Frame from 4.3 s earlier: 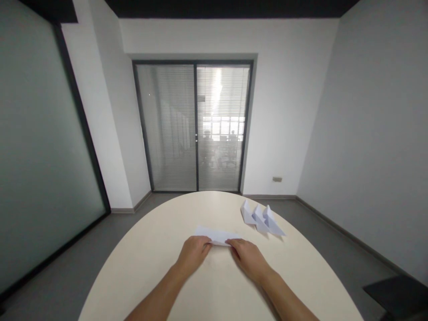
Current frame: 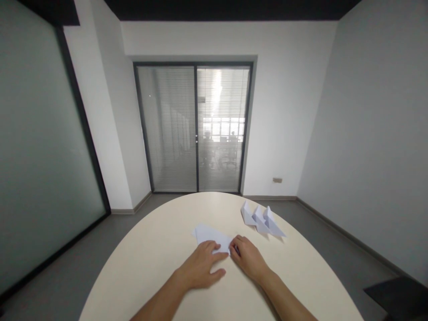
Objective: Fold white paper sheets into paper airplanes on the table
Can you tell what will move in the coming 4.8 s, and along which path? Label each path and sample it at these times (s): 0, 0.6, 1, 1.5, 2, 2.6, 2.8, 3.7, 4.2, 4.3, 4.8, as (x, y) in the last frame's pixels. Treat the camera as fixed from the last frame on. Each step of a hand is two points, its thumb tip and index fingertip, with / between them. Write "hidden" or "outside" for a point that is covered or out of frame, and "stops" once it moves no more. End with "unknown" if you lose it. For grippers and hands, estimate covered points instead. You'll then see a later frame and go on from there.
white folded paper sheet: (215, 239) (214, 238) (222, 244) (225, 246) (225, 247) (222, 248) stops
left hand: (223, 276)/(229, 256) (223, 274)/(227, 255) (220, 266)/(221, 246) (215, 262)/(224, 258) (215, 259)/(222, 256) (208, 264)/(213, 253) (201, 265)/(212, 252) (207, 250)/(209, 252) (206, 249)/(209, 252) (206, 249)/(208, 251) (204, 248)/(209, 247)
right hand: (232, 247)/(231, 251) (229, 253)/(222, 254) (230, 248)/(228, 245) (231, 252)/(233, 238) (227, 256)/(234, 237) (224, 265)/(230, 238) stops

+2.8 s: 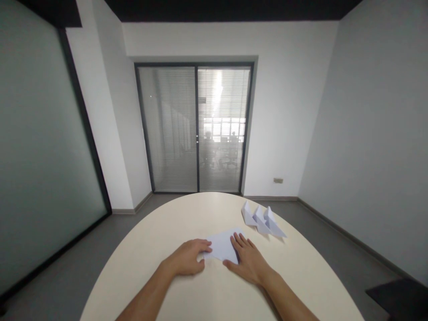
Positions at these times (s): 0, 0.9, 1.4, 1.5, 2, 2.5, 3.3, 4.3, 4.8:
left hand: (202, 264)/(213, 251) (208, 249)/(210, 251) (208, 248)/(210, 250) (207, 247)/(210, 250) (205, 247)/(210, 246) (207, 247)/(209, 252) (207, 247)/(209, 241) (203, 242)/(205, 243) (200, 245)/(200, 247)

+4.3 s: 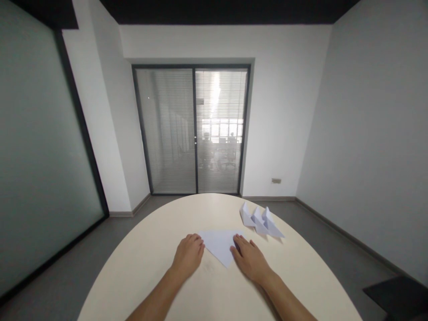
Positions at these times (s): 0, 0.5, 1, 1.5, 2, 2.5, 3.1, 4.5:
white folded paper sheet: (221, 244) (221, 251) (221, 253) (221, 253) (221, 252) (221, 254) (221, 259) (220, 252)
left hand: (203, 244)/(204, 245) (199, 246)/(200, 248) (199, 247)/(200, 246) (198, 248)/(202, 241) (198, 249)/(205, 234) (198, 250)/(206, 237) (197, 250)/(205, 249) (207, 258)/(209, 256)
right hand: (233, 248)/(233, 239) (238, 245)/(235, 244) (241, 249)/(236, 236) (240, 250)/(237, 235) (240, 250)/(236, 233) (241, 250)/(235, 233) (240, 249)/(235, 237) (228, 258)/(232, 239)

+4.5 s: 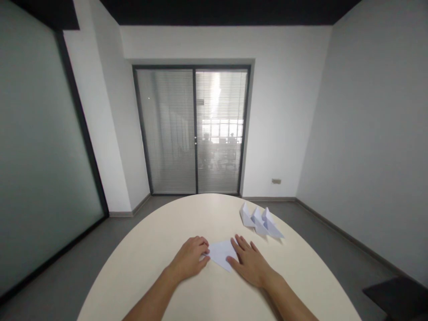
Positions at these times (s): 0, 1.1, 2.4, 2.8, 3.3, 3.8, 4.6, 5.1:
white folded paper sheet: (221, 252) (223, 250) (223, 252) (223, 251) (223, 253) (223, 252) (222, 245) (221, 240)
left hand: (208, 258)/(209, 257) (213, 262)/(219, 250) (219, 266)/(222, 247) (217, 266)/(221, 247) (218, 263)/(222, 252) (215, 259)/(221, 253) (207, 247)/(212, 248) (203, 246)/(207, 244)
right hand: (228, 258)/(232, 240) (225, 260)/(230, 239) (224, 269)/(226, 239) (227, 268)/(225, 241) (228, 270)/(223, 244) (228, 266)/(224, 248) (237, 247)/(231, 239) (240, 244)/(234, 236)

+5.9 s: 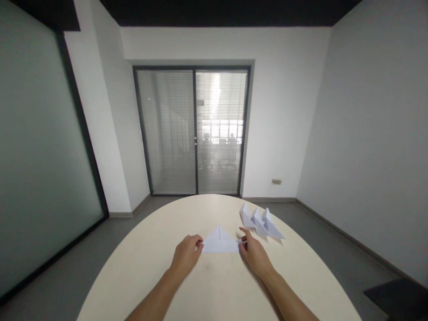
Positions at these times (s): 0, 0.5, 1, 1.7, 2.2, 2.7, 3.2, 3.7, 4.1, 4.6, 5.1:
right hand: (242, 244)/(240, 229) (241, 243)/(236, 237) (236, 249)/(233, 237) (230, 259)/(231, 238) (233, 254)/(232, 240) (240, 249)/(237, 245) (240, 247)/(237, 244) (240, 246)/(241, 248) (239, 246)/(243, 252) (239, 246)/(242, 251) (239, 243)/(244, 249)

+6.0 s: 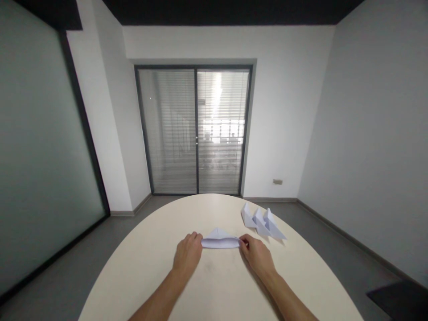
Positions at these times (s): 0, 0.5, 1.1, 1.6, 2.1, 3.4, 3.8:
white folded paper sheet: (219, 240) (220, 236) (221, 240) (225, 236) (224, 236) (221, 251) (223, 251)
left hand: (197, 242)/(201, 242) (202, 239)/(206, 238) (215, 248)/(216, 247) (215, 249)/(219, 249) (216, 254)/(226, 248) (213, 251)/(218, 244) (221, 261)/(226, 247)
right hand: (242, 241)/(240, 243) (242, 237)/(235, 231) (231, 242)/(224, 238) (228, 251)/(222, 254) (228, 255)/(220, 257) (229, 256)/(221, 252) (231, 254)/(224, 251)

